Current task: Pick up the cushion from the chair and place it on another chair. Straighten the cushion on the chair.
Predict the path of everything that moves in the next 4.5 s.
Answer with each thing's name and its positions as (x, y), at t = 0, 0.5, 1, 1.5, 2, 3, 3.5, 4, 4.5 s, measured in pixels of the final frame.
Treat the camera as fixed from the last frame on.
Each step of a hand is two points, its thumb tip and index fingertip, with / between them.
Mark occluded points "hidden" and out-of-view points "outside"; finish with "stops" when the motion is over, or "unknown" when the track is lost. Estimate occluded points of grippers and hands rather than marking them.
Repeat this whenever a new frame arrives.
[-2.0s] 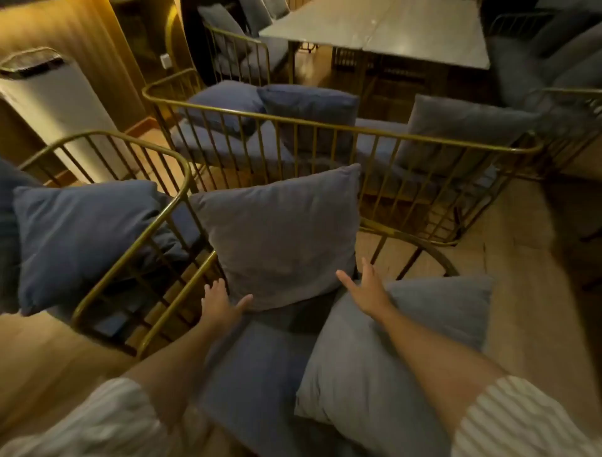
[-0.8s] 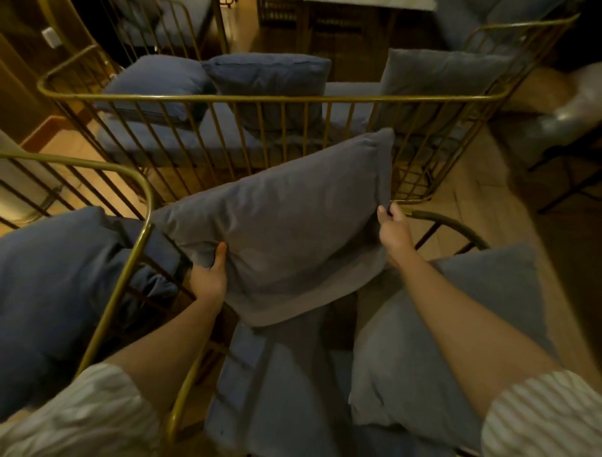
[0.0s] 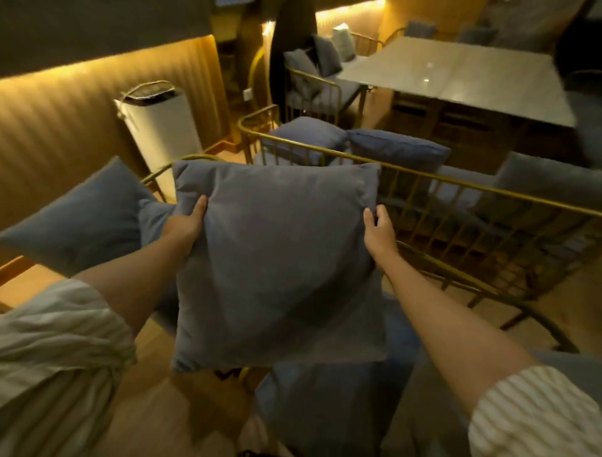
blue-gray square cushion: (280, 264) (201, 232) (188, 248) (188, 245) (172, 230) stops
light gray square cushion: (451, 415) (451, 415) (451, 415) (451, 415) (451, 415) (517, 441) (512, 430) (472, 414) (392, 401)
left hand: (200, 193)/(183, 210) (112, 184)/(109, 199) (123, 196)/(108, 205) (160, 198)/(145, 190) (258, 215)/(262, 195) (514, 372)/(491, 355) (548, 359)/(519, 350) (523, 352)/(474, 340) (433, 374)/(420, 346)
right hand: (366, 209)/(373, 206) (250, 169)/(250, 177) (219, 185)/(226, 189) (216, 202)/(236, 201) (301, 235)/(323, 230) outside outside outside outside

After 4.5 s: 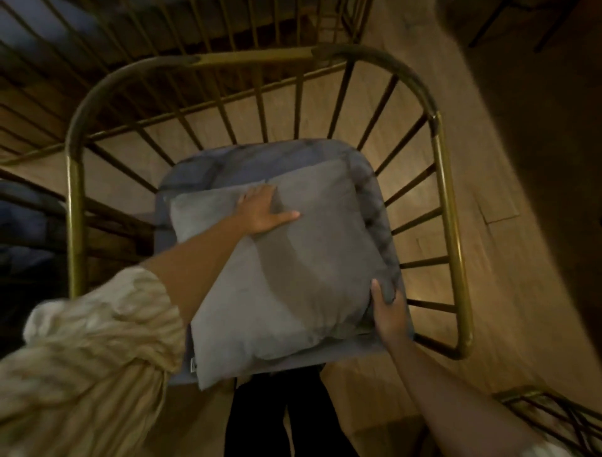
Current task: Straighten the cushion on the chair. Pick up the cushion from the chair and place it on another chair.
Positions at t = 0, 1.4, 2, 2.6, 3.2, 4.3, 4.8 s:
blue-gray square cushion: outside outside outside outside outside outside (175, 56)
light gray square cushion: (280, 269) (283, 277) (286, 282) stops
left hand: (300, 210)/(275, 187) (219, 291)/(191, 289) (216, 293)/(193, 284) outside outside unknown
right hand: (372, 274)/(378, 281) (348, 276)/(367, 272) (337, 271)/(373, 264) outside/(3, 233) outside unknown

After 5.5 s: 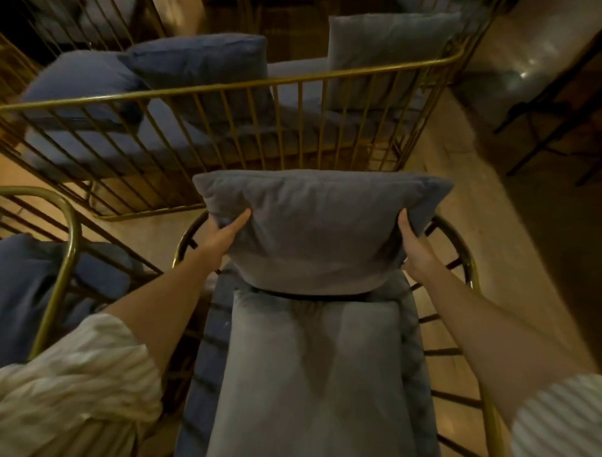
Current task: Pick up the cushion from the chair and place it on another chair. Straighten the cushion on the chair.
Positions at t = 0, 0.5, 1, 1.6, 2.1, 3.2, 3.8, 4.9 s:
blue square cushion: (38, 292) (38, 292) (38, 292) (38, 292) (38, 292) (47, 350) outside (147, 445)
left hand: (253, 206)/(231, 205) (255, 192)/(226, 207) (188, 271)/(163, 237) outside outside outside outside (34, 380)/(62, 332)
right hand: (401, 199)/(398, 213) (391, 191)/(404, 210) (284, 261)/(312, 214) outside outside (2, 293)/(75, 287) outside outside

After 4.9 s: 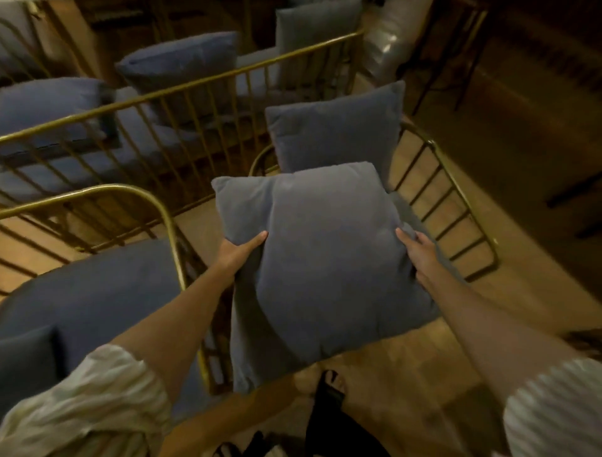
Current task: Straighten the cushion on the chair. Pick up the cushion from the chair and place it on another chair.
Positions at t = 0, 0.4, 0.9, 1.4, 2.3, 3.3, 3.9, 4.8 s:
blue square cushion: (325, 269) (378, 258) (365, 260) stops
gray square cushion: (26, 366) (26, 366) (26, 366) (26, 366) (26, 366) (21, 440) (95, 351) (131, 350)
left hand: (268, 227)/(237, 230) (345, 218)/(310, 223) (327, 241)/(296, 233) (231, 282)/(207, 264) outside outside outside outside
right hand: (394, 231)/(399, 237) (448, 214)/(448, 217) (400, 223)/(426, 217) (322, 250)/(340, 231) outside outside outside/(35, 279) (109, 297)/(138, 297)

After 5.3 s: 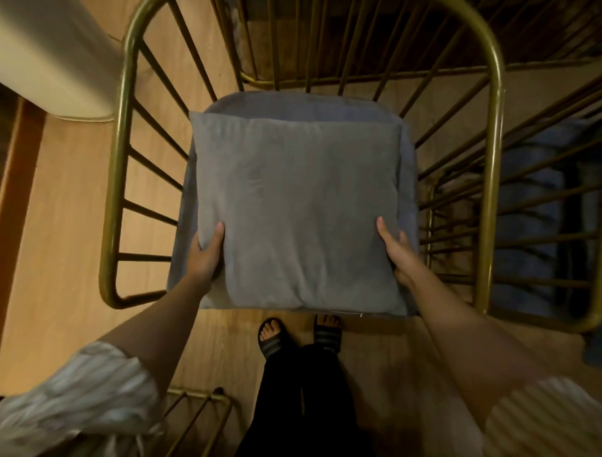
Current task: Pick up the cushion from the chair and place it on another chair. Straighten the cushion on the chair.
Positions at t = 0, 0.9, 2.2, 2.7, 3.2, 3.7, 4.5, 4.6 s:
gray square cushion: (299, 212) (302, 233) stops
left hand: (224, 223)/(213, 229) (324, 238)/(274, 189) outside outside outside outside outside outside
right hand: (376, 218)/(383, 224) (443, 231)/(469, 208) outside outside outside outside outside outside

